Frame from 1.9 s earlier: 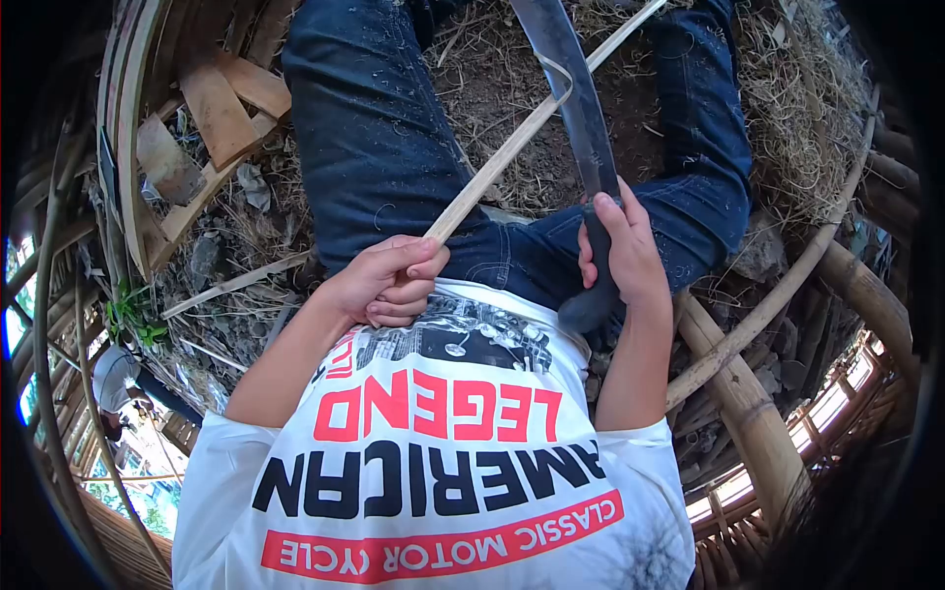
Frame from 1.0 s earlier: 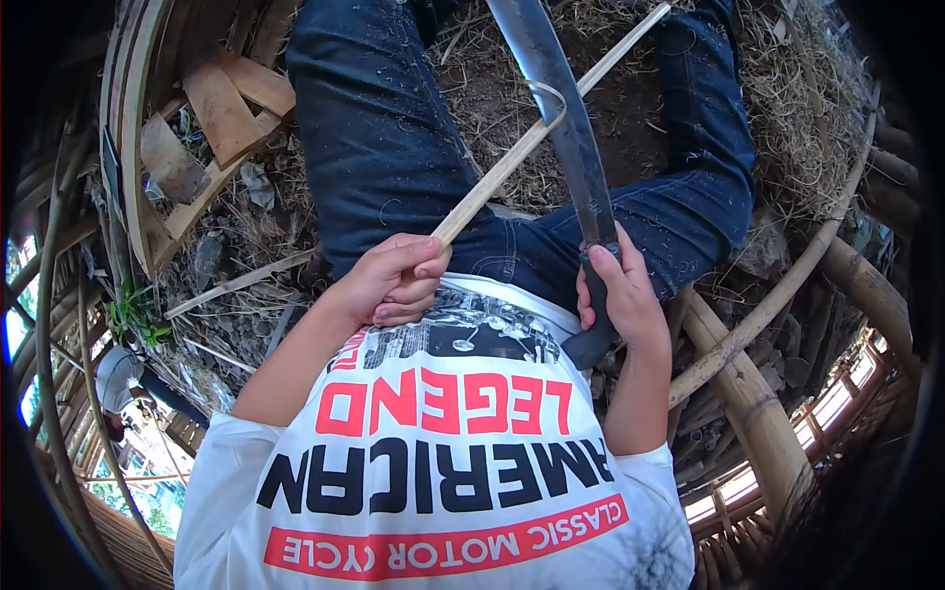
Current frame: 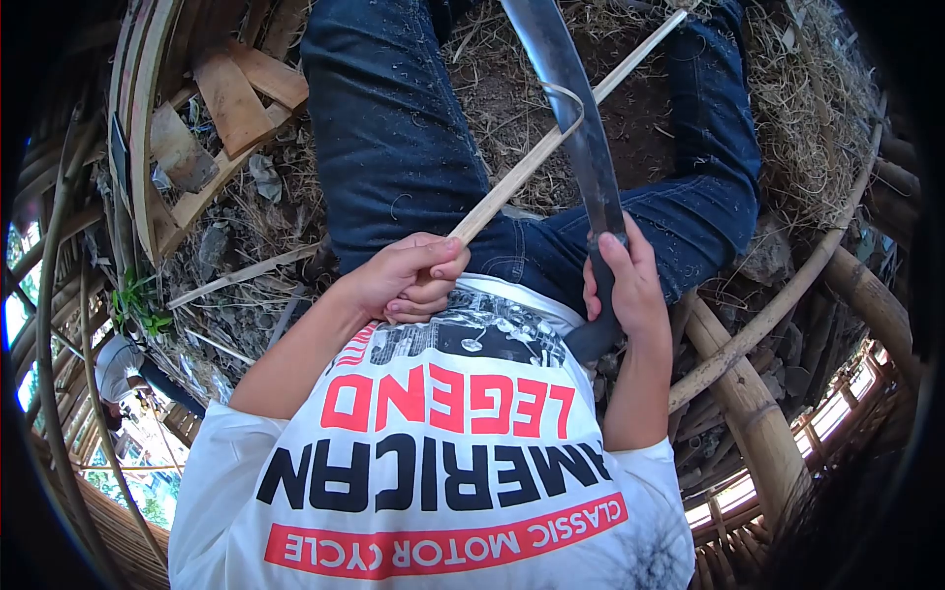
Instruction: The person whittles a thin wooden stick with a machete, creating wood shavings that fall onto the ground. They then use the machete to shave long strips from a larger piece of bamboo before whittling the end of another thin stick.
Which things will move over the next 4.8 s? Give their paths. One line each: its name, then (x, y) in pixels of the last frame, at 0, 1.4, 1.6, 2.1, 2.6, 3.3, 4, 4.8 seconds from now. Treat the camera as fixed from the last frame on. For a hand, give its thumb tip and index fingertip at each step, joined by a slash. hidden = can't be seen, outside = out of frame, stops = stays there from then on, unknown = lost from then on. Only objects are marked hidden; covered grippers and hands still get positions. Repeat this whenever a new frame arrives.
machete with black handle: (588, 150) (615, 148) (548, 236) (421, 164) (479, 123) (424, 127) (656, 45) (536, 68)
thin bamboo stick: (551, 142) (560, 122) (571, 111) (570, 93) (553, 121) (538, 113) (536, 140) (542, 147)
left hand: (456, 227)/(426, 268) (453, 218)/(428, 267) (458, 221)/(434, 275) (469, 253)/(446, 253) (452, 249)/(429, 261) (447, 237)/(419, 227) (454, 264)/(421, 265) (453, 260)/(427, 262)
right hand: (599, 229)/(588, 231) (598, 300)/(629, 252) (571, 292)/(595, 245) (537, 230)/(557, 221) (596, 192)/(615, 184) (547, 201)/(567, 195) (667, 103)/(677, 108) (622, 168)/(635, 164)

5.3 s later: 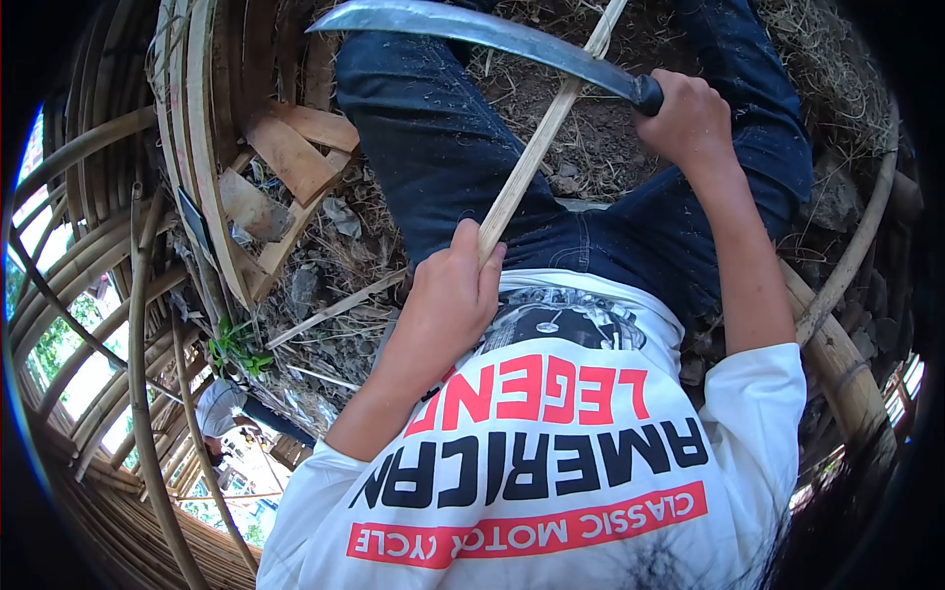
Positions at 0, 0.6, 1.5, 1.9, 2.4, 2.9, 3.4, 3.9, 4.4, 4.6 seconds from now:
machete with black handle: (529, 43) outside (477, 119) (501, 62) outside (488, 66) (469, 112) (472, 82) (567, 47) (699, 18)
thin bamboo stick: (552, 119) (547, 122) (551, 107) (532, 121) (554, 125) (540, 104) (540, 100) (515, 107) stops
left hand: (498, 247)/(474, 253) (483, 272)/(465, 280) (503, 239)/(493, 255) (493, 247)/(480, 262) (493, 262)/(469, 271) (491, 225)/(462, 228) (477, 217)/(463, 226) (471, 207)/(456, 214) (462, 218)/(446, 227) (455, 240)/(443, 246)
right hand: (641, 100)/(652, 89) (704, 12)/(709, 11) (627, 154)/(633, 139) (648, 112)/(654, 92) (710, 27)/(721, 25) (640, 153)/(653, 151) (615, 166)/(628, 157) (619, 134)/(628, 123) (642, 89)/(654, 80) (705, 41)/(718, 37)

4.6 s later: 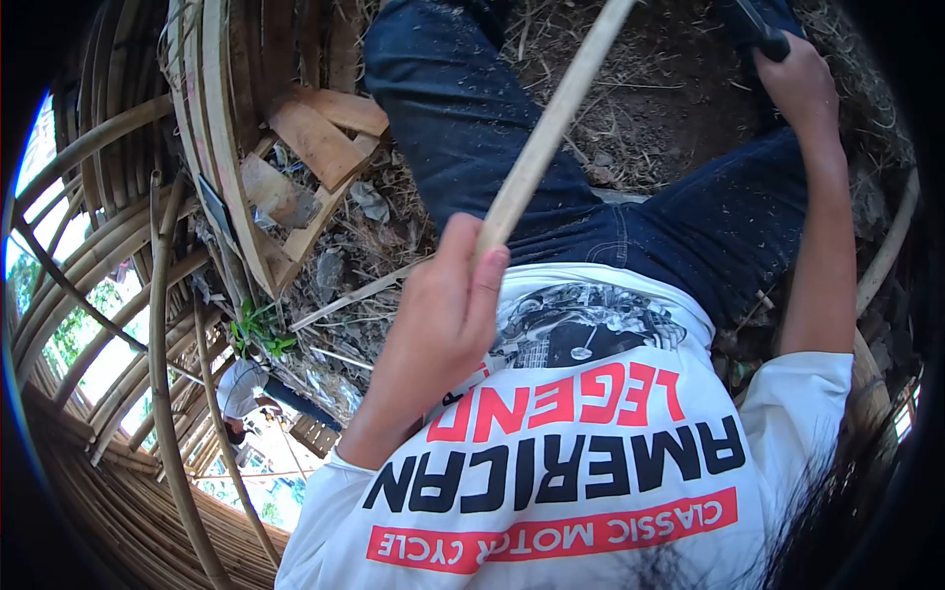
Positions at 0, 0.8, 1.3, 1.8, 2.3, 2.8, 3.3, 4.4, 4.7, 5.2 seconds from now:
machete with black handle: (746, 15) (760, 28) (514, 77) (570, 63) outside (566, 30) (573, 5) outside outside outside
thin bamboo stick: (563, 106) (607, 51) (644, 1) outside outside outside outside outside outside outside
left hand: (500, 243)/(486, 247) (500, 220)/(502, 241) (539, 245)/(507, 247) (513, 226)/(513, 244) (520, 233)/(508, 241) (514, 227)/(500, 232) (505, 227)/(497, 230) (501, 233)/(491, 243) (488, 246)/(479, 252) (487, 239)/(476, 243)
right hand: (753, 40)/(764, 36) (747, 110)/(752, 162) (621, 189)/(666, 195) (654, 139)/(714, 155) (705, 118)/(742, 127) (699, 108)/(716, 98) (713, 82)/(728, 74) (704, 66)/(721, 58) (748, 42)/(761, 44) (747, 37)/(758, 45)

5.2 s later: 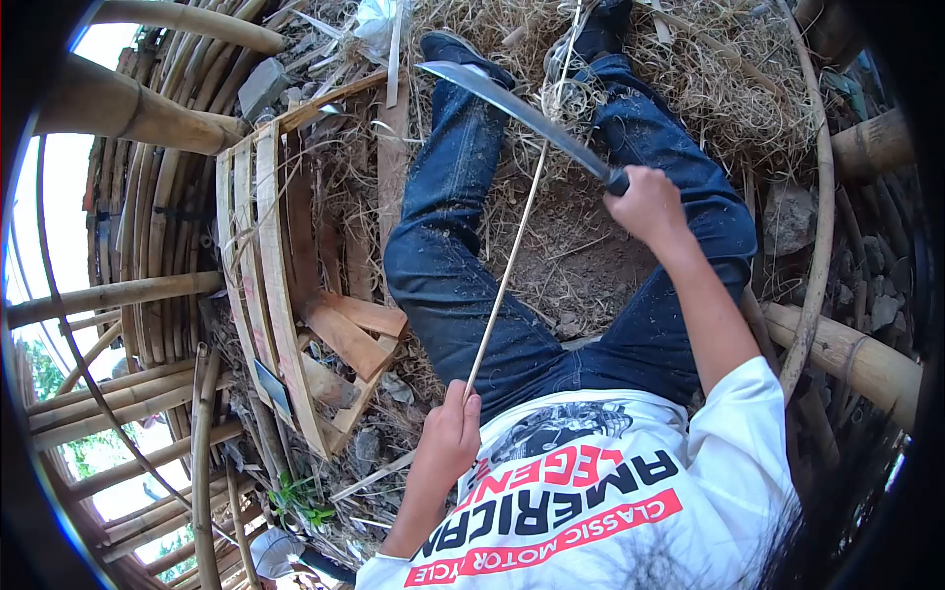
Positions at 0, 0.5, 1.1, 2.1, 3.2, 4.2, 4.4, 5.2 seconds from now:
machete with black handle: (543, 127) (491, 241) (538, 145) (514, 141) (531, 92) (507, 235) (492, 288) (478, 295)
thin bamboo stick: (534, 184) (540, 169) (547, 168) (529, 172) (525, 148) (549, 149) (553, 154) (535, 189)
left hand: (473, 392)/(469, 396) (477, 388)/(475, 393) (478, 391)/(471, 395) (448, 382)/(436, 388) (457, 345)/(448, 351) (522, 338)/(517, 356) (543, 350)/(538, 358) (541, 375)/(538, 365)
right hand: (612, 189)/(624, 186) (580, 260)/(588, 245) (619, 172)/(628, 160) (603, 166)/(616, 157) (605, 132)/(622, 122) (563, 306)/(583, 304) (559, 338)/(576, 325) (558, 364)/(572, 321)

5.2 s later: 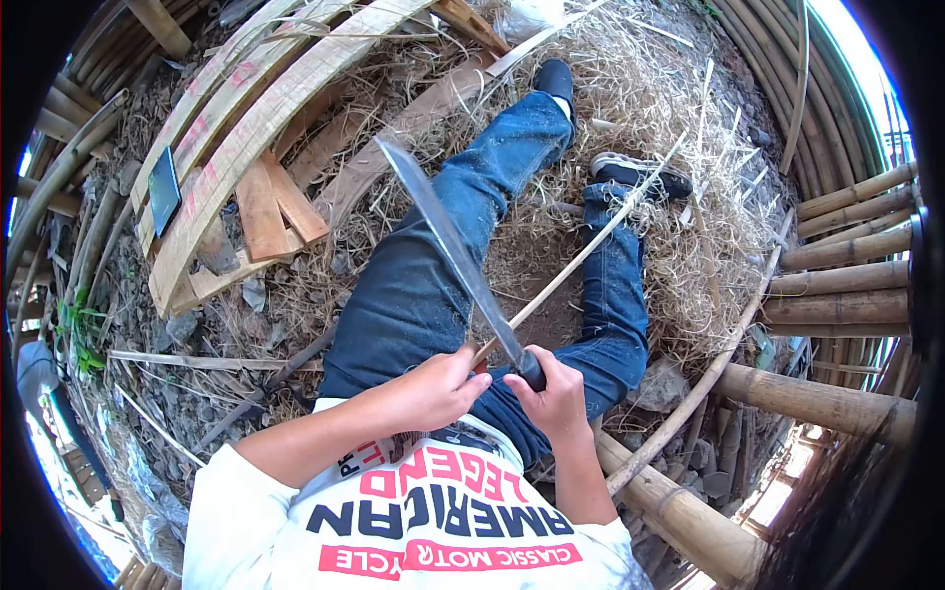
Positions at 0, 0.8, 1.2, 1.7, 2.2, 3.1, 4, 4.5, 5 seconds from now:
machete with black handle: (468, 273) (498, 247) (592, 229) (469, 259) (488, 235) (539, 213) (631, 181) (587, 268) (451, 270)
thin bamboo stick: (594, 243) (578, 247) (570, 249) (583, 243) (569, 243) (583, 239) (592, 239) (580, 232) (582, 235)
left hand: (488, 373)/(478, 363) (481, 370)/(471, 363) (473, 378)/(457, 369) (486, 354)/(476, 351) (484, 345)/(473, 345) (481, 339)/(474, 342) (472, 348)/(466, 348) (466, 324)/(461, 313) (470, 332)/(460, 311)
right hand: (499, 372)/(528, 347) (535, 336)/(558, 318) (605, 301)/(614, 307) (522, 340)/(545, 333) (542, 314)/(565, 316) (568, 291)/(578, 307) (641, 231)/(644, 253) (581, 292)/(570, 309) (499, 339)/(529, 339)

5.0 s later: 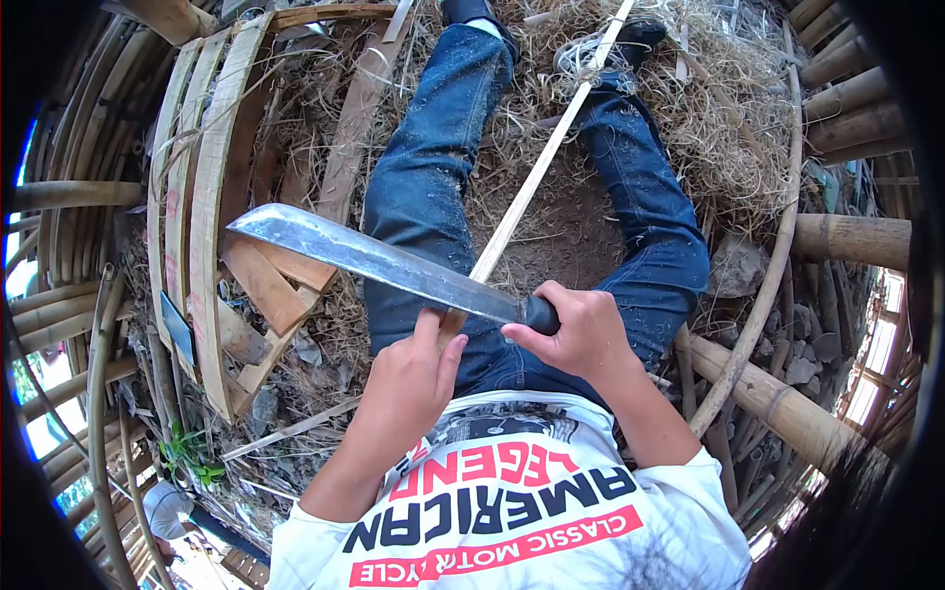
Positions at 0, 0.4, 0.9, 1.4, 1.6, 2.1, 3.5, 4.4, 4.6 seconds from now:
machete with black handle: (421, 276) (417, 280) (420, 277) (428, 272) (426, 273) (454, 245) (463, 241) (424, 248) (439, 227)
thin bamboo stick: (543, 164) (534, 167) (525, 183) (525, 186) (524, 190) (515, 202) (487, 211) (496, 210) (503, 214)
left hand: (463, 337)/(445, 317) (453, 337)/(436, 326) (455, 337)/(435, 333) (453, 338)/(435, 331) (454, 341)/(435, 331) (446, 348)/(431, 339) (412, 346)/(396, 337) (439, 363)/(421, 355) (449, 357)/(435, 353)
right hand: (502, 327)/(543, 306) (501, 324)/(542, 308) (498, 323)/(551, 312) (503, 317)/(557, 306) (505, 317)/(559, 306) (529, 294)/(575, 286) (544, 288)/(587, 275) (528, 293)/(548, 276) (538, 255)/(549, 242)

